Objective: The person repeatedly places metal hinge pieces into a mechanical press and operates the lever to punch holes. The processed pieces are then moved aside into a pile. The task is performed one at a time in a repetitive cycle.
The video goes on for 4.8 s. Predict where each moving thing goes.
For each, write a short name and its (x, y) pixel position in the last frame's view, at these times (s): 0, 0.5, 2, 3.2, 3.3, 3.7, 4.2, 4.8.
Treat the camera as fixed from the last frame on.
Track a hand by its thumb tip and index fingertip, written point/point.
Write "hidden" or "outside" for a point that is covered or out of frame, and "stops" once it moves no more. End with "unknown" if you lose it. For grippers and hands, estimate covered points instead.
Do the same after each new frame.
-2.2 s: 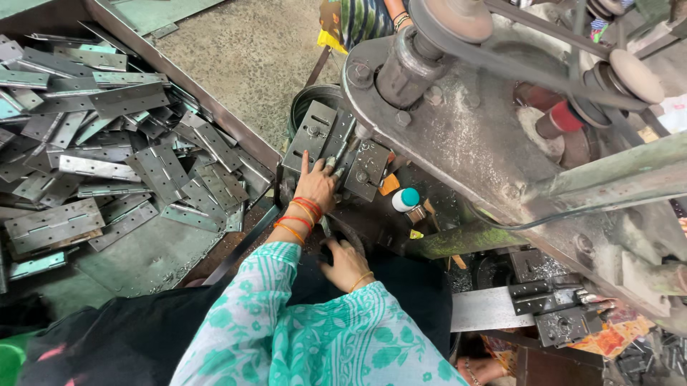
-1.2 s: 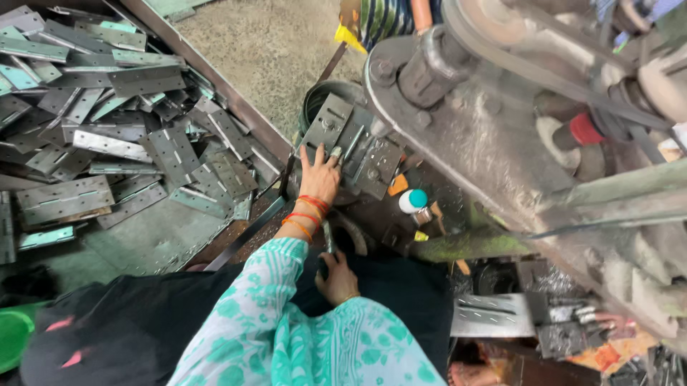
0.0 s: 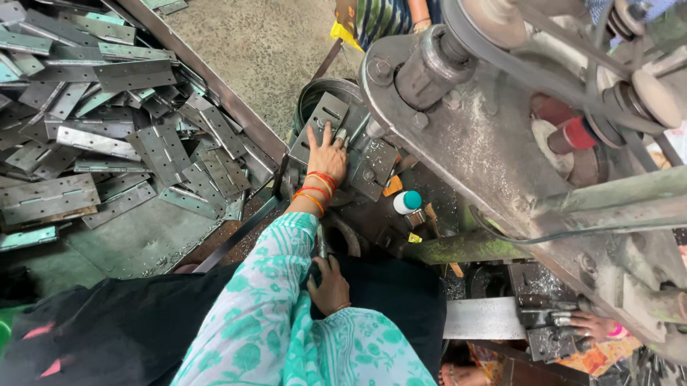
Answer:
press lever with black handle: (321, 251) (326, 234) (336, 250) (321, 245) (319, 250) (326, 232) stops
steel hinge: (354, 131) (345, 146) (341, 166) (342, 152) (344, 152) (345, 143) (353, 135) (350, 132)
left hand: (343, 153)/(344, 139) (330, 174)/(329, 162) (323, 200)/(325, 179) (326, 178)/(331, 166) (325, 178)/(331, 166) (333, 166)/(335, 153) stops
right hand: (308, 276)/(315, 256) (321, 258)/(325, 241) (337, 207)/(337, 186) (312, 274)/(316, 252) (309, 276)/(312, 255) (318, 260)/(322, 240) stops

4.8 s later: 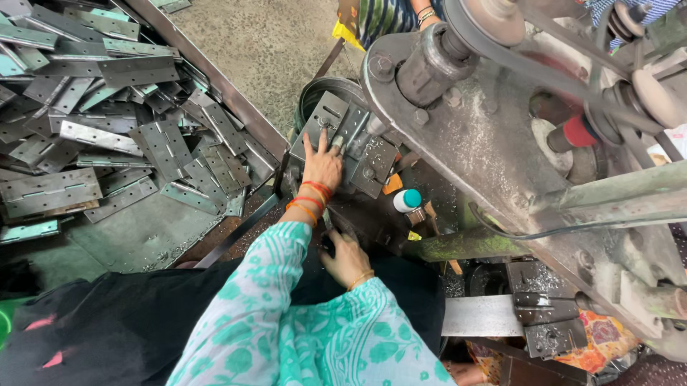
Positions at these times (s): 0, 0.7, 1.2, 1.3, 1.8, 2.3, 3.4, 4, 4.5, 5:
press lever with black handle: (327, 228) (319, 242) (324, 225) (325, 226) (326, 230) (327, 231) (322, 246) (320, 246) (320, 232) (325, 226)
tarnished steel hinge: (227, 169) (227, 169) (227, 169) (227, 169) (219, 166) (334, 161) (348, 144) (348, 139) (345, 135) (347, 133)
left hand: (338, 163)/(338, 154) (326, 165)/(324, 152) (227, 185)/(204, 172) (237, 182)/(208, 173) (224, 182)/(208, 165) (326, 200)/(333, 182) (329, 188)/(335, 174) (336, 167)/(331, 164) (340, 160)/(336, 157) (333, 166)/(332, 161)
right hand: (321, 256)/(325, 238) (309, 269)/(314, 249) (317, 249)/(322, 233) (317, 250)/(323, 233) (316, 254)/(323, 237) (319, 256)/(322, 239) (310, 274)/(314, 254) (309, 274)/(313, 255) (314, 260)/(320, 243) (318, 250)/(321, 233)

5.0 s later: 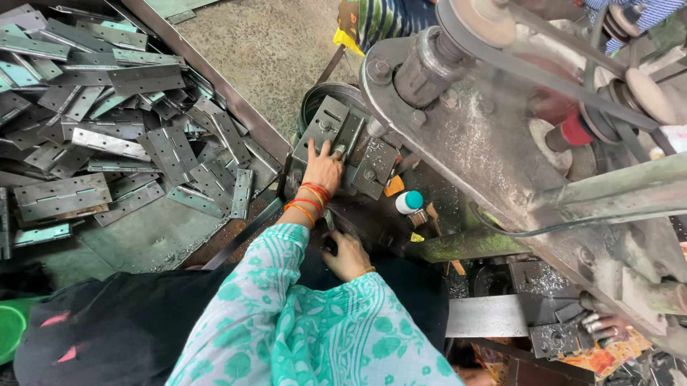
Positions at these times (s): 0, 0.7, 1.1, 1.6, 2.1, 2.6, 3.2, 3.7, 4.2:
press lever with black handle: (330, 228) (328, 232) (325, 249) (332, 234) (332, 243) (332, 243) (330, 234) (332, 230) (328, 246)
tarnished steel hinge: (350, 137) (352, 133) (357, 126) (342, 166) (324, 183) (357, 170) (340, 162) (344, 157) (348, 154)
left hand: (336, 170)/(336, 165) (343, 159)/(340, 152) (347, 153)/(347, 144) (319, 198)/(318, 194) (311, 200)/(317, 183) (319, 169)/(315, 149) (327, 187)/(331, 177) (329, 181)/(332, 176) (329, 181)/(335, 170)
right hand: (323, 253)/(326, 236) (324, 260)/(327, 242) (314, 280)/(319, 263) (324, 257)/(329, 240) (337, 235)/(345, 221) (376, 191)/(383, 188) (327, 256)/(336, 230) (324, 256)/(333, 232) (316, 278)/(322, 255)

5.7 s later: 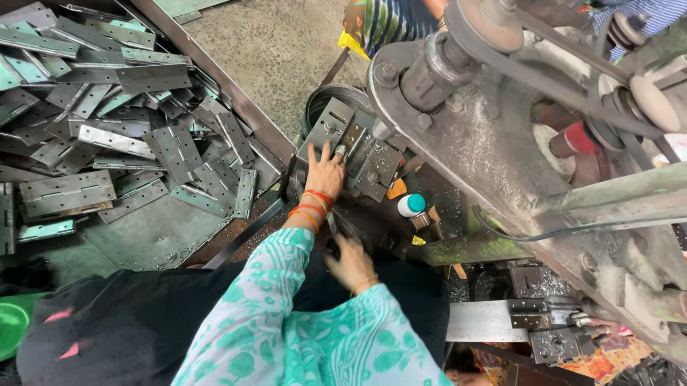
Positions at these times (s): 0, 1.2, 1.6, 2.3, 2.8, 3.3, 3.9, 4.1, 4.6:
press lever with black handle: (332, 231) (326, 249) (333, 227) (332, 230) (332, 229) (332, 230) (331, 230) (330, 228) (327, 243)
tarnished steel hinge: (353, 144) (360, 127) (358, 130) (358, 130) (358, 130) (358, 130) hidden hidden hidden
folded steel hinge: (246, 194) (246, 194) (245, 186) (245, 185) (244, 188) (336, 162) (346, 164) (350, 157) (351, 154)
left hand: (341, 169)/(341, 160) (348, 156)/(350, 142) (253, 204)/(245, 184) (242, 206)/(243, 197) (233, 201)/(228, 190) (326, 191)/(322, 175) (333, 197)/(331, 190) (331, 189)/(335, 180) (334, 184)/(332, 174)
right hand: (326, 255)/(332, 237) (315, 277)/(321, 257) (327, 248)/(331, 234) (326, 251)/(331, 237) (325, 252)/(330, 238) (323, 254)/(330, 239) (323, 254)/(331, 237) (323, 254)/(332, 235) (316, 274)/(322, 251)

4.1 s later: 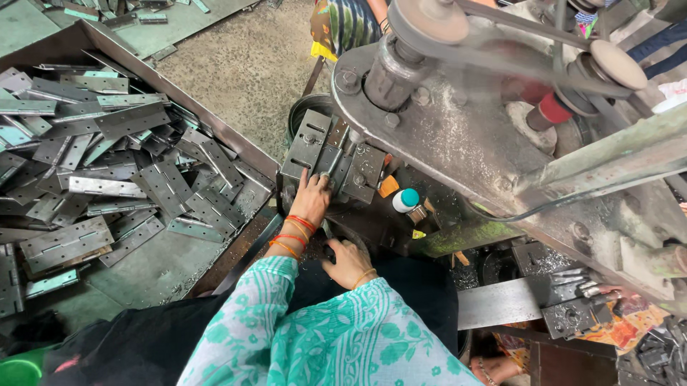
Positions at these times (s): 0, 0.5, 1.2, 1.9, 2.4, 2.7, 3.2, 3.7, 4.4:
press lever with black handle: (327, 236) (328, 251) (327, 244) (330, 243) (326, 253) (328, 237) (327, 255) (326, 239) (333, 244)
folded steel hinge: (336, 164) (336, 161) (335, 155) (338, 151) (336, 145) (339, 141) (343, 134) (327, 182) (332, 199)
left hand: (322, 198)/(325, 188) (324, 192)/(321, 183) (326, 182)/(322, 179) (328, 178)/(327, 173) (330, 177)/(330, 167) (331, 171)/(328, 165) (337, 159)/(334, 151) (309, 217)/(312, 203) (306, 196)/(308, 186)
right hand: (323, 262)/(330, 242) (321, 283)/(324, 260) (322, 274)/(326, 253) (324, 273)/(325, 251) (319, 288)/(321, 266) (326, 264)/(329, 247) (321, 285)/(324, 263) (319, 265)/(324, 247) (350, 209)/(355, 200)

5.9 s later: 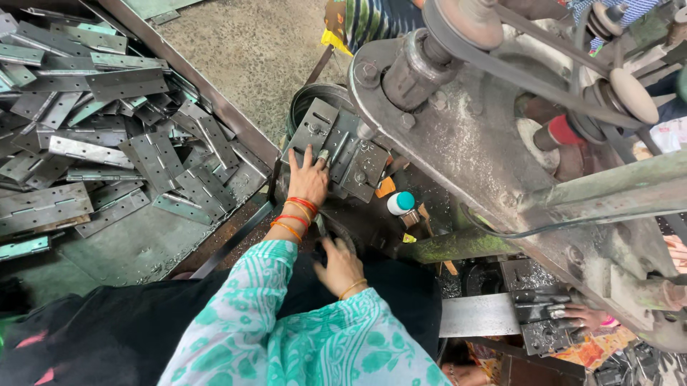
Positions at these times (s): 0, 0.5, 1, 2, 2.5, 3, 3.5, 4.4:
folded steel hinge: (340, 153) (340, 145) (342, 139) (345, 130) (345, 130) (345, 130) hidden hidden
grey steel hinge: (204, 192) (204, 192) (204, 192) (201, 187) (206, 185) (328, 165) (339, 146) (339, 148)
left hand: (324, 175)/(325, 164) (325, 173)/(327, 165) (329, 171)/(329, 160) (222, 200)/(193, 185) (216, 194)/(187, 188) (314, 198)/(312, 175) (334, 182)/(327, 177) (320, 184)/(320, 174)
right hand: (316, 267)/(321, 244) (314, 266)/(320, 243) (306, 276)/(312, 254) (314, 257)/(317, 235) (312, 260)/(317, 239) (311, 267)/(316, 243) (314, 264)/(319, 239) (311, 277)/(315, 253)

